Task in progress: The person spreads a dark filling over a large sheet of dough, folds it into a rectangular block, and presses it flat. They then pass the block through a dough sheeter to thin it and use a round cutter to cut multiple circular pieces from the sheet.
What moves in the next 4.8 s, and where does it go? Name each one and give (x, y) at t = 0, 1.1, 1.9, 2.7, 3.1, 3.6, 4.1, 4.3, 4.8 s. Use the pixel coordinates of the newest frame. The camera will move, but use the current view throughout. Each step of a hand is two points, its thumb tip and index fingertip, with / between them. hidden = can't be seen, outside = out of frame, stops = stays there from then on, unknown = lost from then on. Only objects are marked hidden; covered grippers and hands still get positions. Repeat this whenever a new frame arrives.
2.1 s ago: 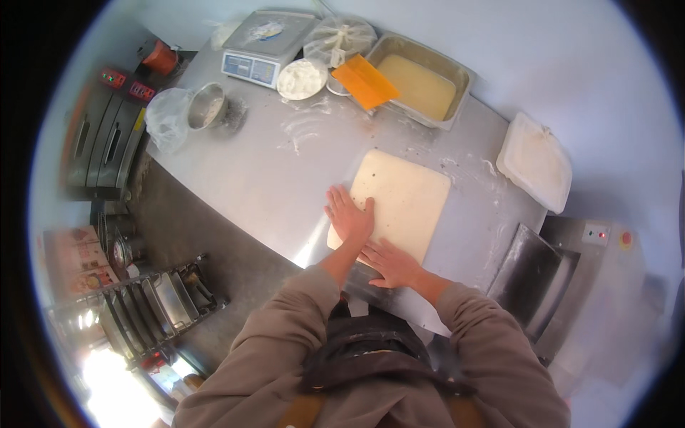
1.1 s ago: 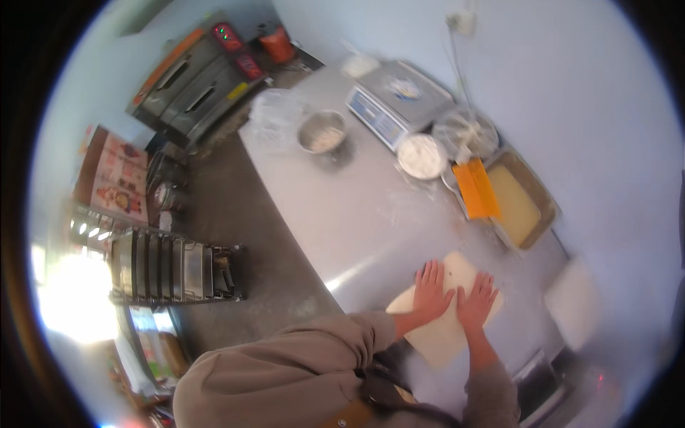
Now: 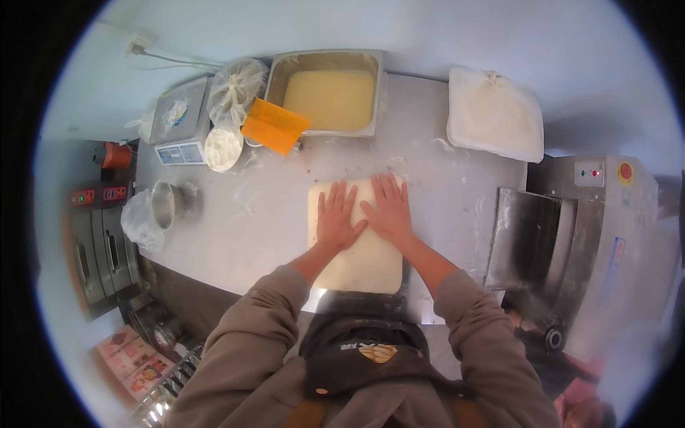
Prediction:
pale dough sheet: (358, 240) (359, 240) (344, 246) (335, 254) (348, 243) (360, 236) (365, 243) (368, 254) (360, 238)
left hand: (365, 220)/(354, 186) (386, 217)/(390, 176) (334, 251)/(315, 222) (317, 221)/(308, 195) (346, 206)/(340, 177) (381, 195)/(371, 180) (363, 215)/(364, 195) (352, 238)/(349, 217) (369, 208)/(370, 189)
right hand: (363, 206)/(376, 177) (375, 243)/(392, 215) (309, 188)/(308, 175) (230, 145)/(232, 138) (313, 167)/(309, 162) (488, 219)/(480, 217) (542, 221)/(538, 217) (490, 209)/(487, 208) (413, 211)/(415, 209)

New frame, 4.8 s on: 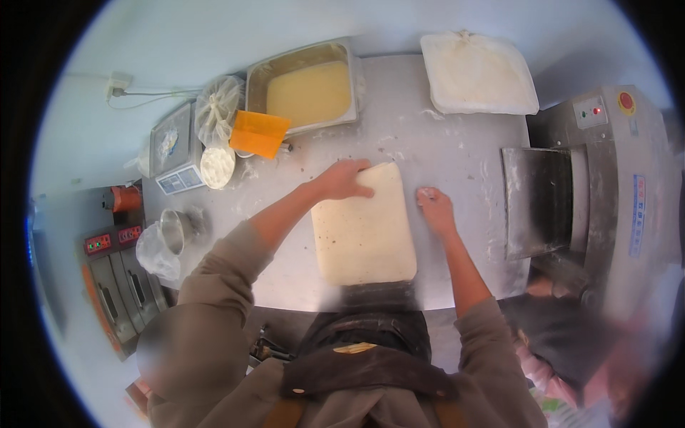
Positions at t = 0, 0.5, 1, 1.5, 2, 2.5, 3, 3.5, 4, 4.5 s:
pale dough sheet: (364, 227) (362, 225) (365, 226) (367, 226) (367, 227) (368, 227) (369, 225) (366, 227) (369, 225) (387, 222)
left hand: (369, 194)/(367, 176) (338, 189)/(327, 170) (342, 250)/(325, 247) (346, 261)/(341, 250) (342, 260)/(352, 258) (336, 261)/(350, 257) (336, 273)/(357, 266) (322, 230)/(332, 229) (340, 193)/(347, 188) (377, 181)/(376, 178)
right hand: (418, 191)/(420, 189) (385, 221)/(406, 210) (387, 240)/(402, 214) (392, 252)/(405, 232) (393, 252)/(398, 242) (397, 255)/(397, 245) (404, 251)/(404, 243) (394, 176)/(397, 185) (390, 199)/(399, 188) (433, 199)/(437, 197)

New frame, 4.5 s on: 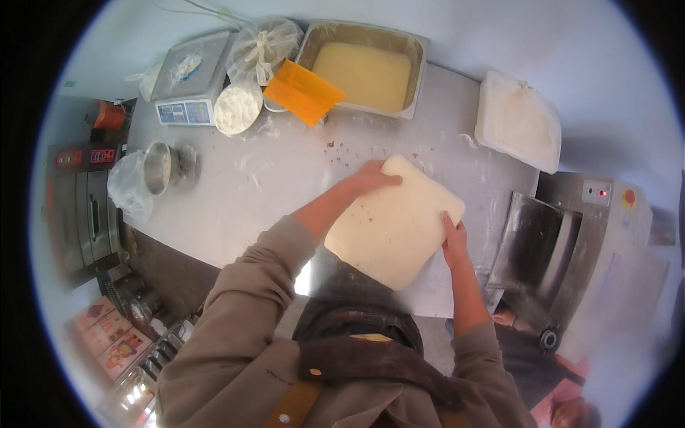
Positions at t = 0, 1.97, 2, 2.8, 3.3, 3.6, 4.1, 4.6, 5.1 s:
left hand: (399, 181)/(395, 177) (379, 180)/(352, 166) (379, 180)/(352, 165) (384, 184)/(368, 160) (397, 202)/(387, 174) (399, 203)/(400, 175) (394, 237)/(411, 211) (386, 263)/(407, 239) (384, 285)/(401, 252)
right hand: (442, 215)/(442, 213) (387, 180)/(401, 154) (386, 179)/(401, 154) (395, 202)/(412, 169) (405, 206)/(415, 181) (403, 222)/(414, 194) (401, 239)/(414, 207) (400, 258)/(412, 222) (386, 261)/(392, 224)

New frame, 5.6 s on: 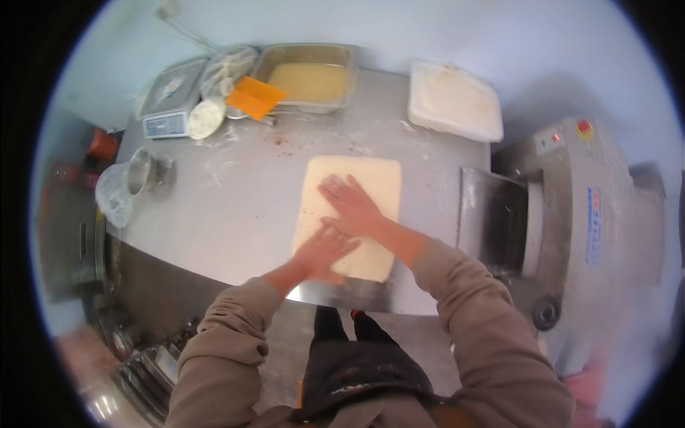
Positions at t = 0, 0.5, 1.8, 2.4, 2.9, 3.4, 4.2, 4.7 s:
pale dough sheet: (348, 217) (345, 216) (351, 220) (350, 220) (350, 222) (399, 199) (663, 234) (629, 237)
left hand: (341, 283)/(357, 242) (345, 302)/(365, 271) (327, 198)/(307, 182) (327, 196)/(326, 193) (329, 208)/(328, 200) (363, 194)/(365, 178) (675, 203)/(671, 197) (630, 215)/(635, 202)
right hand: (325, 219)/(323, 185) (344, 199)/(353, 170) (426, 191)/(440, 184) (378, 195)/(383, 194) (373, 209)/(375, 199) (423, 222)/(432, 209) (676, 252)/(673, 251) (641, 254)/(653, 264)

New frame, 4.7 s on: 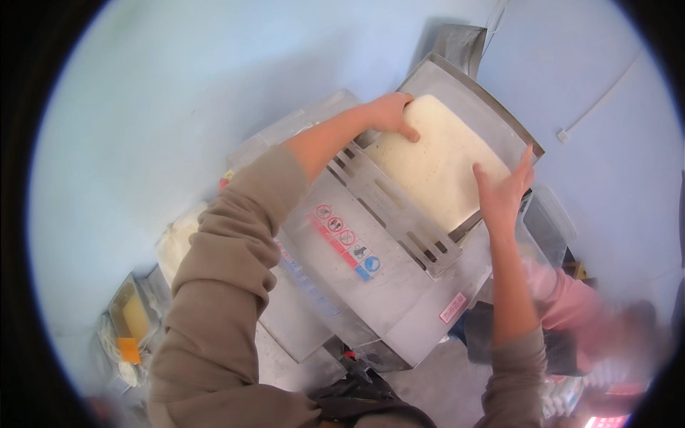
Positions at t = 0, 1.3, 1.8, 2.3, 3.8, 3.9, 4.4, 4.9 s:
pale dough sheet: (439, 160) (311, 286) (256, 334) (272, 325) (235, 361) (228, 367) (218, 377) (248, 364)
left hand: (417, 137)/(417, 109) (295, 285)/(293, 283) (220, 341)/(226, 329) (251, 352)/(256, 347) (184, 400)/(187, 396) (182, 406)/(185, 402) (169, 416)/(172, 413) (169, 427)/(172, 426)
right hand: (475, 159)/(511, 142) (301, 366)/(305, 355) (277, 364)/(265, 351) (326, 328)/(332, 315) (311, 314)/(321, 306) (309, 318)/(320, 310) (307, 323)/(316, 312) (308, 319)/(295, 307)

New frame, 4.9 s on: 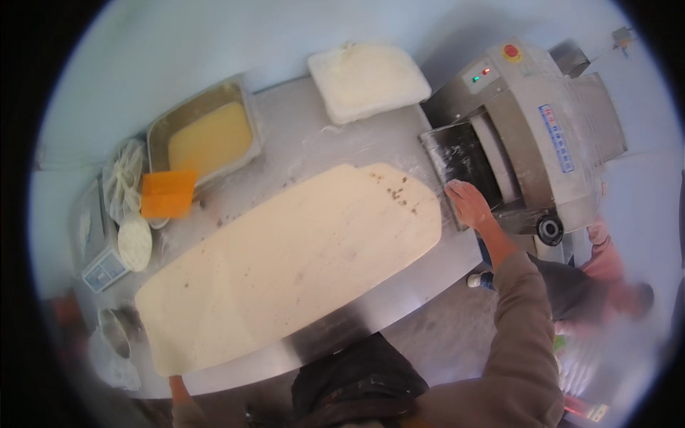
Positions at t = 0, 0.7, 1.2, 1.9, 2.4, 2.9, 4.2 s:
pale dough sheet: (294, 262) (288, 260) (284, 258) (277, 251) (274, 249) (271, 255) (278, 268)
left hand: (156, 345)/(160, 341) (177, 363)/(183, 354) (202, 345)/(208, 336) (246, 321)/(254, 316) (209, 335)/(214, 327) (171, 358)/(170, 348) (173, 328)/(166, 323)
right hand: (455, 200)/(446, 185) (460, 99)/(464, 80) (420, 234)/(419, 238) (301, 290)/(294, 284) (348, 264)/(342, 259) (423, 221)/(415, 216) (202, 195)/(200, 195)

